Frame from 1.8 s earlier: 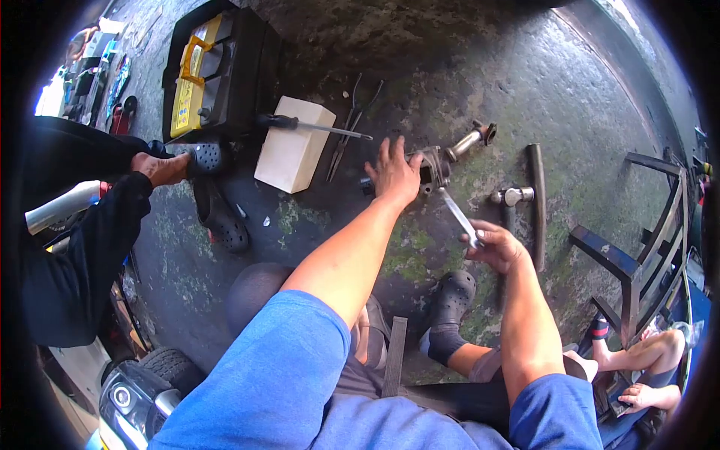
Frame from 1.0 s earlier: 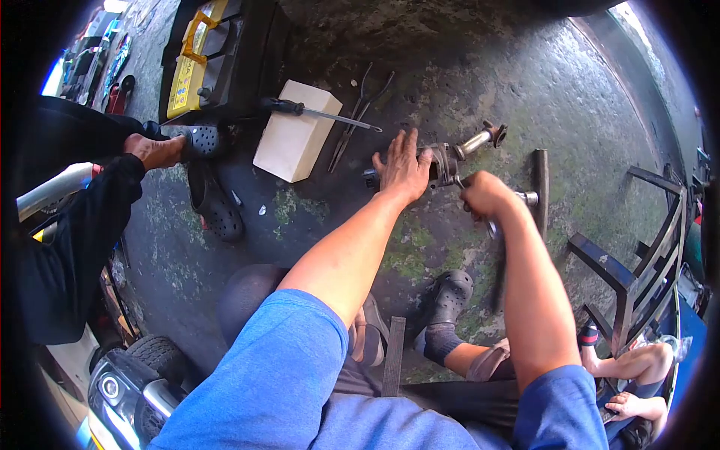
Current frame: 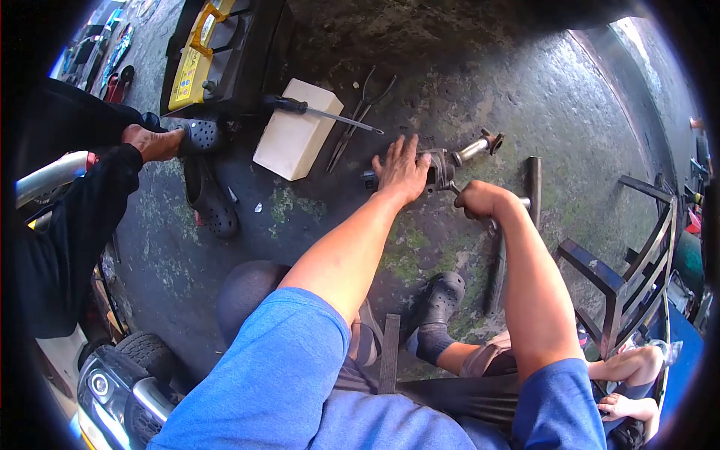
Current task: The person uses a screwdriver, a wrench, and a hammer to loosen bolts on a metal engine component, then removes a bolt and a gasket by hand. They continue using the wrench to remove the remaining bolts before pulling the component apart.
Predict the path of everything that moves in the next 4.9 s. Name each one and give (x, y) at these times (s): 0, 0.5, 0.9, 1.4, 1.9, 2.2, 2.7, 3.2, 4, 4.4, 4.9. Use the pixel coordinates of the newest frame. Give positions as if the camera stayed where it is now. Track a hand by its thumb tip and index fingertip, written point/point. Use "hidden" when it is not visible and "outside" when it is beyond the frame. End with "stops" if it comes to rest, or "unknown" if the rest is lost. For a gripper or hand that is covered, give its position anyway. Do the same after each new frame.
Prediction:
left hand: (426, 155)/(411, 137) (425, 152)/(411, 136) (428, 161)/(406, 140) (424, 155)/(398, 136) (416, 196)/(417, 150) (419, 195)/(418, 151) (419, 196)/(412, 149) (417, 200)/(405, 152) (416, 199)/(403, 151) stops
right hand: (463, 210)/(464, 210) (467, 219)/(465, 217) (465, 222)/(466, 222) (451, 170)/(451, 186) (449, 181)/(449, 190) (452, 175)/(450, 188) (452, 179)/(451, 190) (452, 180)/(453, 187) (454, 178)/(450, 184) (453, 180)/(450, 186) (454, 186)/(451, 187)

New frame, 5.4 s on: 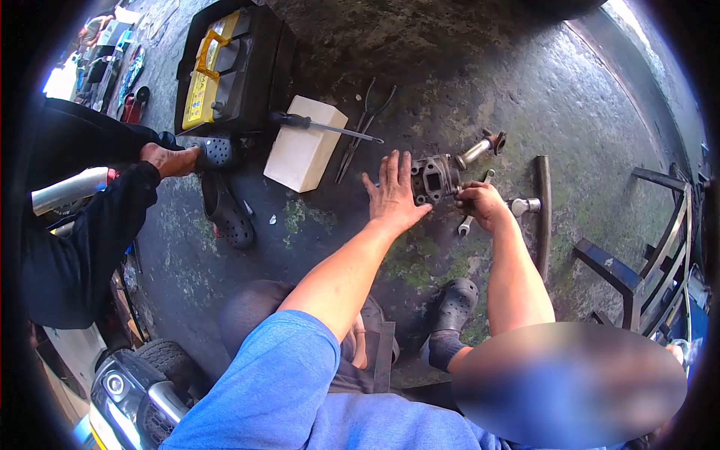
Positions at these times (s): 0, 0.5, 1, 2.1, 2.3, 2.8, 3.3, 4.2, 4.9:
right hand: (459, 183)/(456, 189) (458, 190)/(456, 194) (459, 188)/(459, 190) (459, 184)/(457, 187) (459, 184)/(456, 187) (459, 184)/(458, 187) (461, 185)/(456, 189) (465, 188)/(459, 190) (481, 173)/(480, 167)

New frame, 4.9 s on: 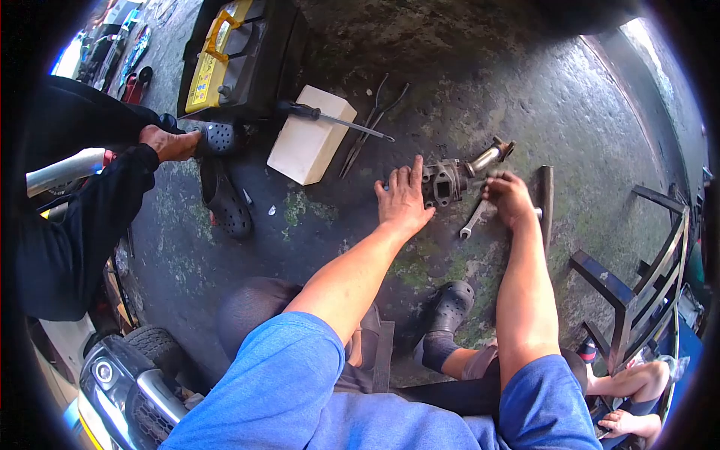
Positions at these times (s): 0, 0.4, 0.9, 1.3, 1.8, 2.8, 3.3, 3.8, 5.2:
metal engine component with pipe: (446, 181) (443, 186) (442, 190) (443, 181) (445, 189) (450, 192) (446, 198) stops
left hand: (429, 211)/(415, 157) (430, 218)/(416, 167) (432, 222)/(411, 178) (441, 204)/(415, 168) (451, 162)/(449, 161) (435, 170)/(436, 171) (431, 177)/(427, 176) (428, 177)/(426, 175) (449, 178)/(444, 176)
right hand: (487, 179)/(487, 173) (469, 165)/(466, 159) (461, 169)/(464, 163) (462, 159)/(458, 150) (415, 204)/(434, 219) (431, 217)/(469, 207) (425, 234)/(451, 232) (424, 236)/(449, 233) (411, 231)/(429, 238)

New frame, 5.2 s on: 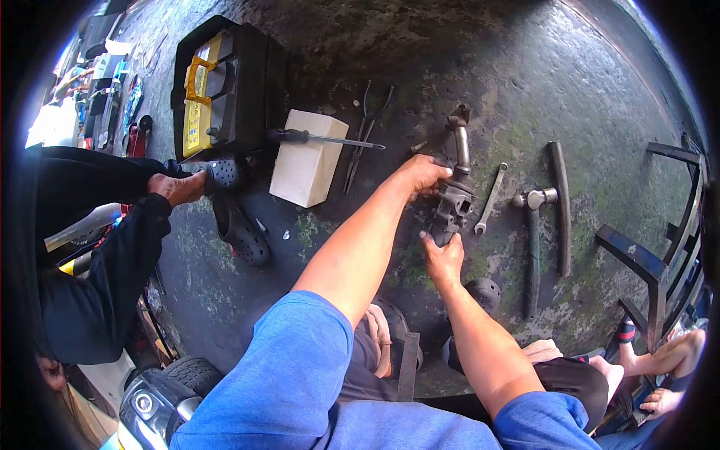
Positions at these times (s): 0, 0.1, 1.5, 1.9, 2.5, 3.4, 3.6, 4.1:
metal engine component with pipe: (454, 199) (455, 200) (444, 207) (450, 223) stops
left hand: (451, 174)/(446, 174) (450, 175)/(445, 175) (447, 220)/(433, 181) (439, 245)/(440, 198) (453, 239)/(439, 198) (454, 231)/(439, 200) (455, 234)/(440, 203) (454, 239)/(436, 191)
right hand: (422, 236)/(443, 240) (422, 237)/(445, 241) (461, 200)/(451, 186) (488, 201)/(483, 192) (471, 207)/(468, 198) stops

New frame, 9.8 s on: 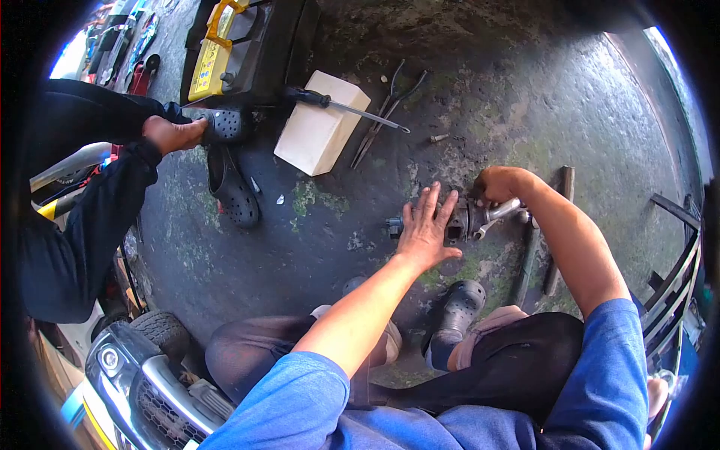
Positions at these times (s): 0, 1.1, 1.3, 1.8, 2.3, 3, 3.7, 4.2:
right hand: (484, 209)/(483, 198) (482, 210)/(479, 199) (481, 210)/(479, 200) (480, 209)/(478, 196) (480, 208)/(479, 201) (482, 208)/(479, 200) (484, 208)/(480, 200) (489, 147)/(492, 126)

